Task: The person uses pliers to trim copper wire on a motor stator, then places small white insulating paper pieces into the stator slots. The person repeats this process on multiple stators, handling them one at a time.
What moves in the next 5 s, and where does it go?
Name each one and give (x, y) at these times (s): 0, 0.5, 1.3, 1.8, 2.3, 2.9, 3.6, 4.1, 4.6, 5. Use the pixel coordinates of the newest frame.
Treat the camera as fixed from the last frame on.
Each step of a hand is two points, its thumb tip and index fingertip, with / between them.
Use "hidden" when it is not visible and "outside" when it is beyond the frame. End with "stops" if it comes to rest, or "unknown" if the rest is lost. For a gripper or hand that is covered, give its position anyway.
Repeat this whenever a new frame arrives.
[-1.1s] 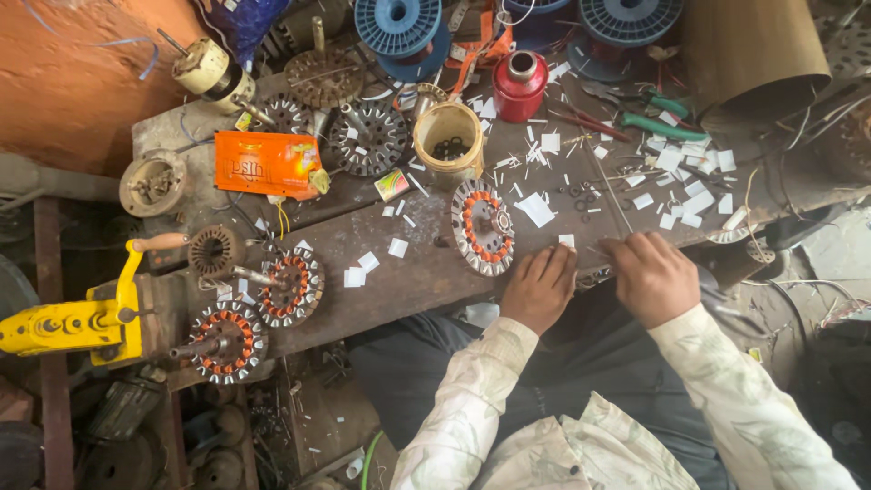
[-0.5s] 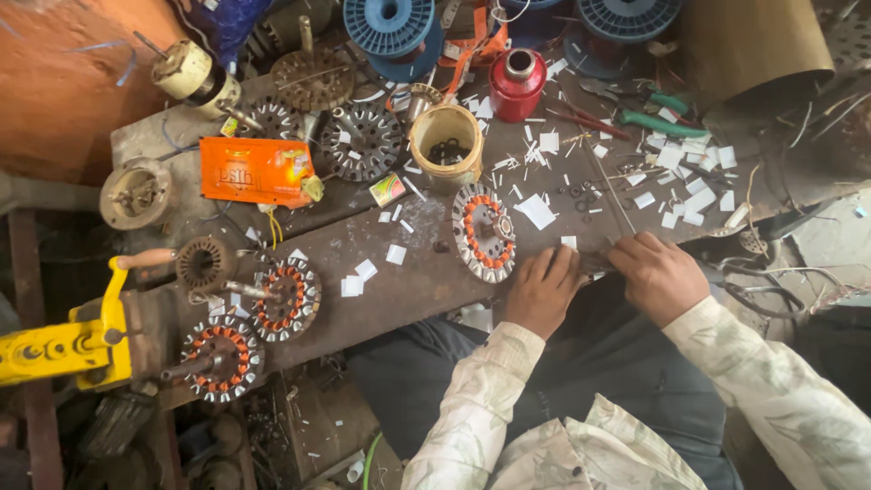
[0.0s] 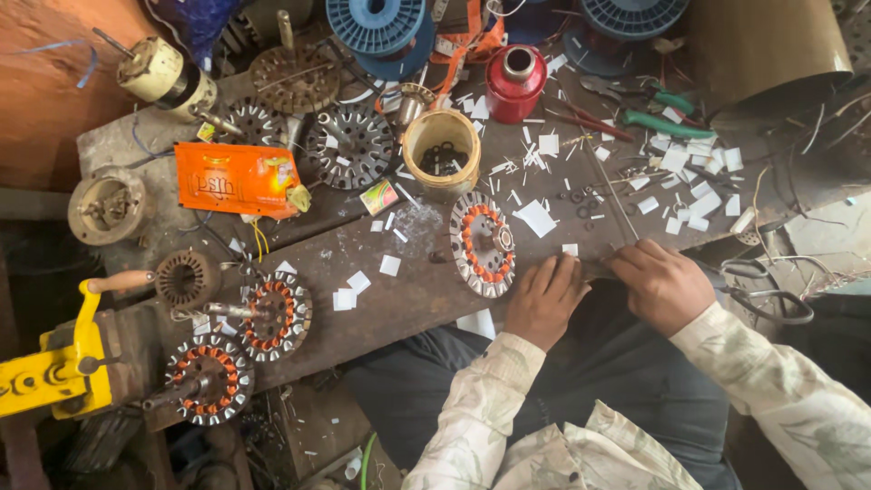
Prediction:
large metal scissors: (691, 282) (691, 272) (692, 269) (703, 267) (729, 344) (723, 355) (720, 338) (714, 311) (713, 280) (709, 271)
small white insulating paper piece: (570, 250) (569, 250) (568, 247) (567, 245) (576, 252) (586, 260) (580, 249) stops
left hand: (586, 288)/(576, 263) (582, 286)/(575, 262) (562, 276)/(572, 246) (574, 287)/(583, 241) (583, 252)/(575, 246) (596, 261)/(580, 259) (589, 267)/(579, 235) (598, 291)/(590, 254) (590, 286)/(587, 253) (585, 285)/(587, 257)
right hand: (638, 291)/(612, 261) (629, 294)/(608, 257) (628, 274)/(603, 256) (634, 289)/(610, 264) (666, 347)/(640, 308) (666, 345)/(648, 322) (662, 323)/(642, 301) (649, 282)/(632, 265) (630, 278)/(620, 261) (628, 261)/(619, 243)

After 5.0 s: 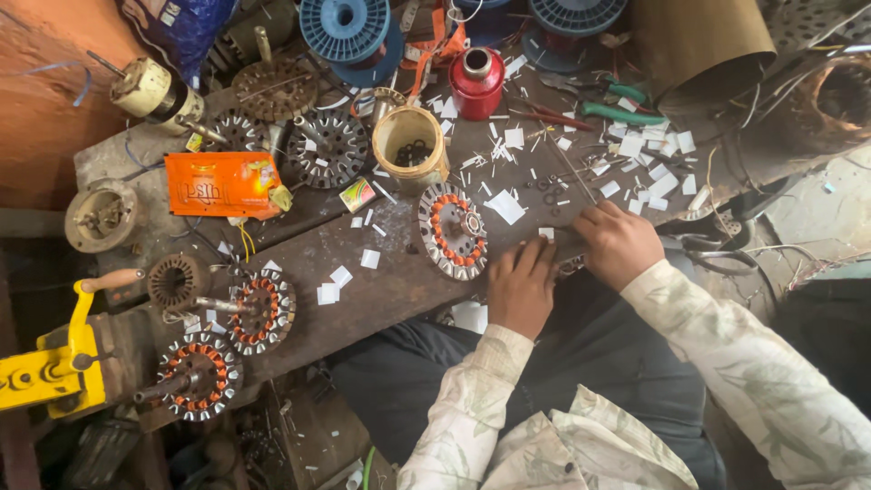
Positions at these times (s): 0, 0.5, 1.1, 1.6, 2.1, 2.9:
large metal scissors: (659, 246) (661, 248) (668, 268) (634, 407) (626, 442) (626, 442)
small white insulating paper piece: (546, 234) (540, 230) (545, 233) (552, 281) (561, 335) (541, 393)
left hand: (552, 272)/(552, 244) (541, 257)/(551, 227) (543, 255)/(556, 229) (551, 277)/(553, 266) (556, 339)/(562, 334) (533, 383)/(527, 380)
right hand: (592, 247)/(581, 229) (599, 256)/(581, 236) (602, 266)/(581, 250) (580, 417)/(565, 372) (576, 336)/(564, 320) (553, 414)/(550, 393)

